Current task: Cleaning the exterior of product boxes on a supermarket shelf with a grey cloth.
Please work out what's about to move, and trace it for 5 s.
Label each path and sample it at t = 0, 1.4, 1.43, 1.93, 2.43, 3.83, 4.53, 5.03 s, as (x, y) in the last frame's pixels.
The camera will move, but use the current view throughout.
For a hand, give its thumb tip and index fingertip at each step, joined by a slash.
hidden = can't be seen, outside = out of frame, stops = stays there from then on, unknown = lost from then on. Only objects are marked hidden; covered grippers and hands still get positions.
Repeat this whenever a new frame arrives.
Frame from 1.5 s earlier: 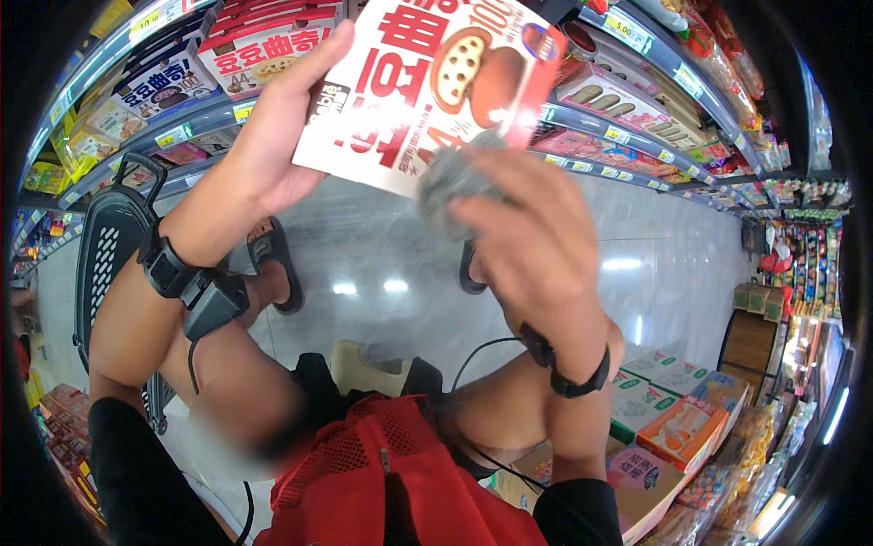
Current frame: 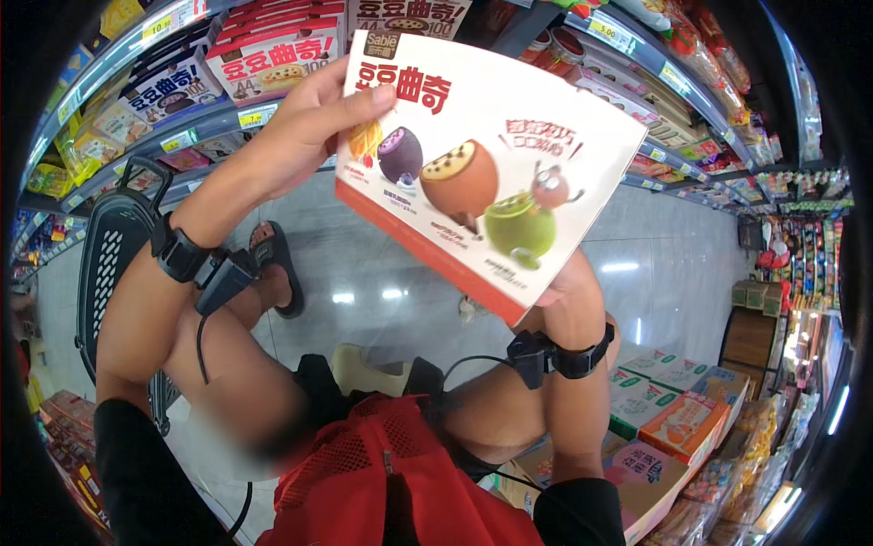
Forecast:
white and dark red cookie box: (480, 171) (451, 111) (454, 109) (470, 98) (467, 83) (435, 121) (438, 85) (411, 75)
grey cleaning cloth: (468, 308) (603, 176) (603, 176) (557, 159) (379, 198) (451, 108) (417, 118) (414, 144)
left hand: (396, 94)/(408, 74) (360, 60)/(412, 81) (358, 62)/(411, 83) (372, 62)/(422, 76) (355, 55)/(410, 69) (330, 52)/(395, 62) (307, 25)/(380, 28) (283, 22)/(348, 22)
right hand: (492, 197)/(458, 184) (580, 176)/(603, 152) (587, 175)/(610, 152) (542, 160)/(567, 136) (394, 230)/(376, 201) (449, 138)/(462, 108) (402, 157)/(416, 124) (409, 178)/(412, 146)

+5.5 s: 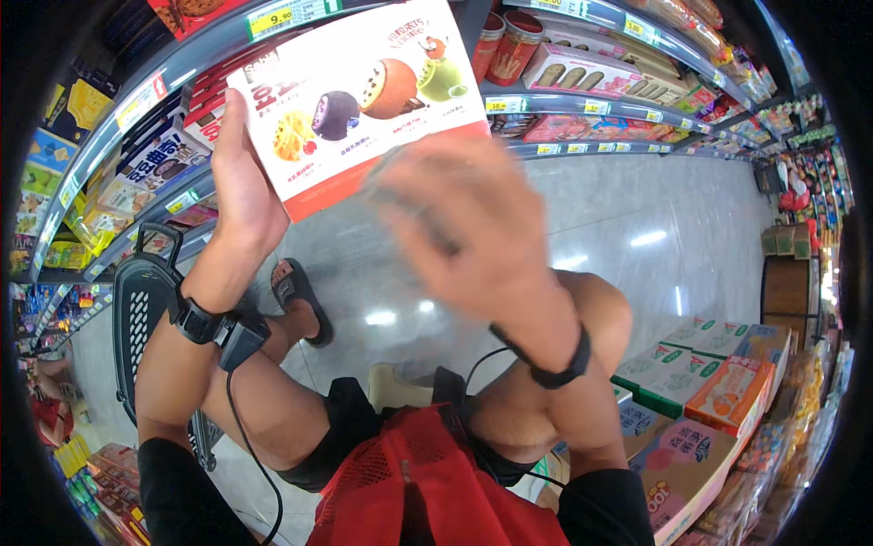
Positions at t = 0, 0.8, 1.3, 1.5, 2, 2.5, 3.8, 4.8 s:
white and dark red cookie box: (362, 106) (431, 143) (375, 189) (376, 156) (377, 55) (371, 45) (370, 37) (365, 41)
grey cleaning cloth: (406, 198) (435, 267) (443, 287) (414, 318) (379, 298) (381, 299) (382, 302) (413, 293)
left hand: (233, 89)/(293, 70) (340, 95)/(363, 129) (360, 196)/(367, 157) (348, 162)/(357, 116) (354, 47)/(377, 15) (327, 31)/(361, 5) (351, 40)/outside (274, 106)/(293, 67)
right hand: (400, 211)/(399, 175) (452, 185)/(475, 160) (370, 312)/(374, 287) (363, 351)/(361, 339) (347, 338)/(322, 295) (352, 344)/(338, 321) (348, 337)/(341, 313) (367, 344)/(352, 317)

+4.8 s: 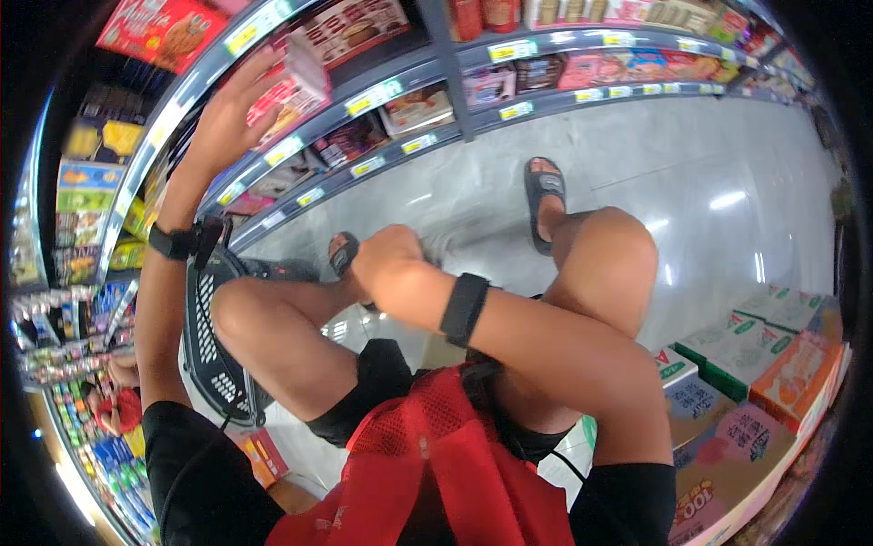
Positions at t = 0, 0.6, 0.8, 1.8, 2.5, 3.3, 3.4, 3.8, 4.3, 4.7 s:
white and dark red cookie box: hidden (267, 290) (281, 288) (280, 282) (226, 196) (405, 171) (401, 166) (391, 130) (400, 133) (382, 104)
grey cleaning cloth: (434, 248) (456, 244) (472, 227) (470, 212) (395, 124) (325, 124) (322, 126) (301, 171) (321, 160) (311, 196)
left hand: (272, 102)/(277, 68) (251, 311)/(254, 307) (263, 306)/(260, 301) (279, 286)/(267, 276) (178, 211)/(175, 157) (339, 154)/(367, 116) (324, 151)/(362, 119) (274, 101)/(341, 96) (302, 98)/(350, 99) (282, 90)/(337, 85)
right hand: (388, 299)/(376, 275) (446, 254)/(455, 231) (467, 240)/(472, 219) (467, 227)/(471, 202) (358, 133)/(358, 103) (326, 141)/(316, 100) (333, 151)/(307, 109) (345, 189)/(287, 164) (362, 178)/(308, 167) (350, 217)/(305, 206)

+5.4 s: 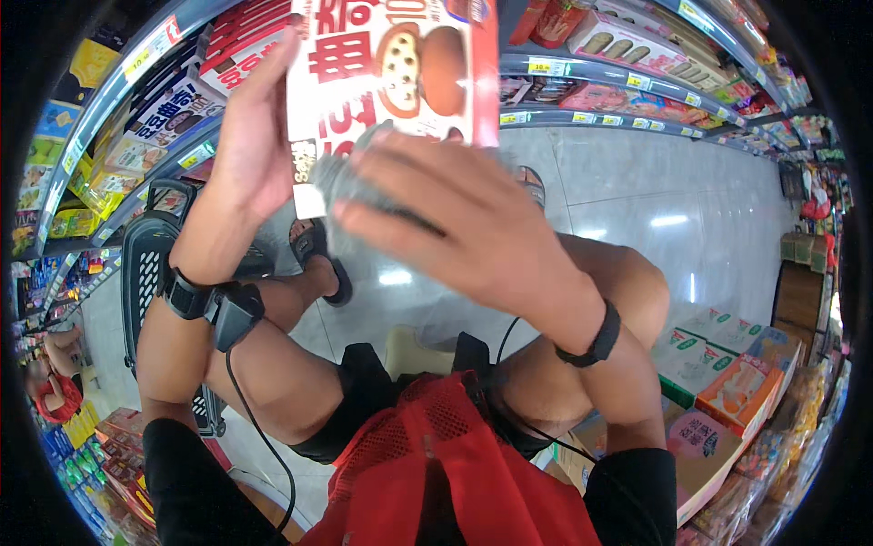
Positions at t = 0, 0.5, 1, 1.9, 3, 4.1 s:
white and dark red cookie box: (393, 89) (426, 145) (419, 120) (416, 84) (416, 78) (491, 55)
grey cleaning cloth: (362, 191) (554, 66) (583, 86) (579, 110) (384, 270) (674, 123)
left hand: (292, 31)/(356, 31) (319, 54)/(382, 62) (301, 40)/(371, 39) (311, 48)/(354, 39) (328, 44)/(362, 42) (430, 82)/outside
right hand: (416, 221)/(373, 194) (573, 92)/(554, 32) (583, 71)/(587, 41) (544, 98)/(569, 68) (411, 269)/(375, 247) (706, 103)/(702, 97)

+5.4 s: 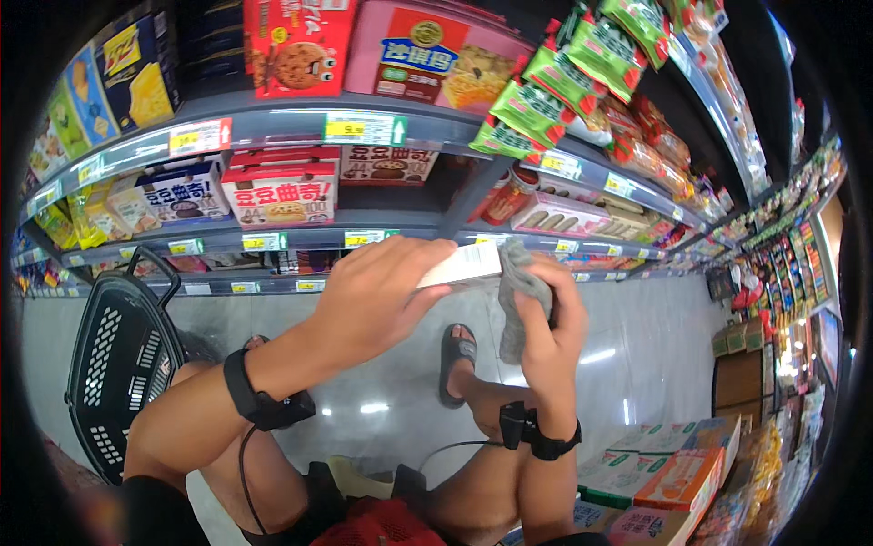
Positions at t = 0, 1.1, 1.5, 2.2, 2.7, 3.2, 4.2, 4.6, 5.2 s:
white and dark red cookie box: (457, 265) (422, 254) (420, 267) (438, 258) (444, 244) (465, 290) (437, 239) (449, 264) (467, 283)
grey cleaning cloth: (521, 293) (541, 288) (498, 299) (534, 316) (581, 298) (547, 256) (522, 276) (473, 269) (563, 346)
left hand: (442, 291)/(447, 247) (415, 281)/(402, 230) (417, 290)/(412, 244) (383, 233)/(363, 191) (391, 221)/(400, 219) (414, 264)/(424, 242) (323, 196)/(378, 191) (345, 218)/(395, 216) (355, 211)/(404, 220)
right hand: (522, 293)/(523, 269) (533, 279)/(534, 264) (494, 289)/(496, 262) (522, 301)/(519, 268) (586, 280)/(596, 258) (536, 255)/(564, 234) (510, 287)/(535, 262) (473, 293)/(479, 262) (532, 314)/(536, 276)

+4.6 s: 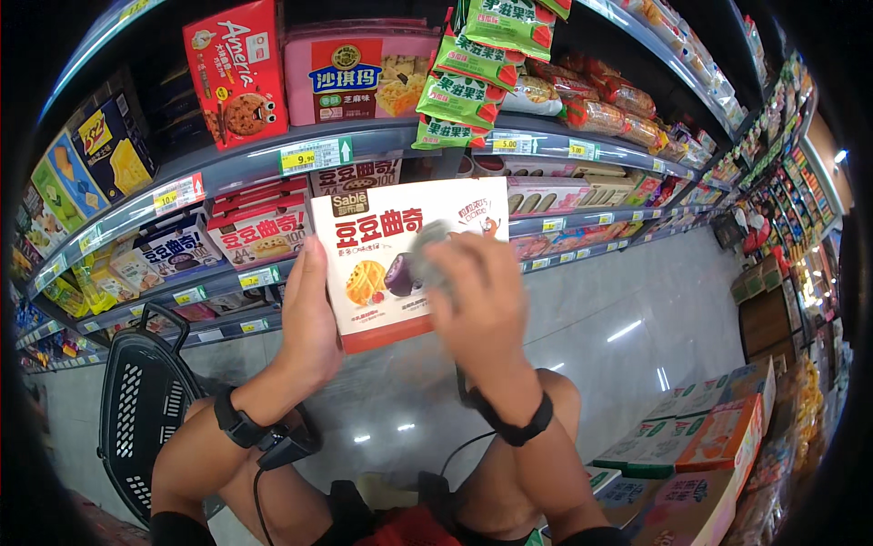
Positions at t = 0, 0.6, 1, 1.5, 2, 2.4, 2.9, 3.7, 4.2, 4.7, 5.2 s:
white and dark red cookie box: (412, 259) (434, 274) (419, 263) (354, 260) (362, 187) stops
grey cleaning cloth: (434, 259) (543, 317) (477, 309) (403, 388) (395, 394) (399, 378) (384, 452) (432, 395) (436, 383) (435, 388) (424, 388)
left hand: (307, 236)/(355, 227) (319, 229)/(368, 229) (356, 234)/(389, 272) (346, 273)/(336, 248) (356, 182)/(357, 152) (344, 180)/(356, 154) (422, 281)/(419, 274) (149, 422)/(150, 431) (259, 357)/(258, 363) (255, 332)/(257, 336) (193, 304)/(197, 306)
right hand: (441, 282)/(435, 250) (501, 291)/(503, 255) (448, 311)/(462, 274) (414, 398)/(408, 378) (358, 430)/(346, 414) (361, 420)/(351, 402) (400, 454)/(379, 441) (384, 426)/(376, 417) (390, 401)/(392, 402) (396, 412)/(391, 404) (390, 417)/(382, 404)

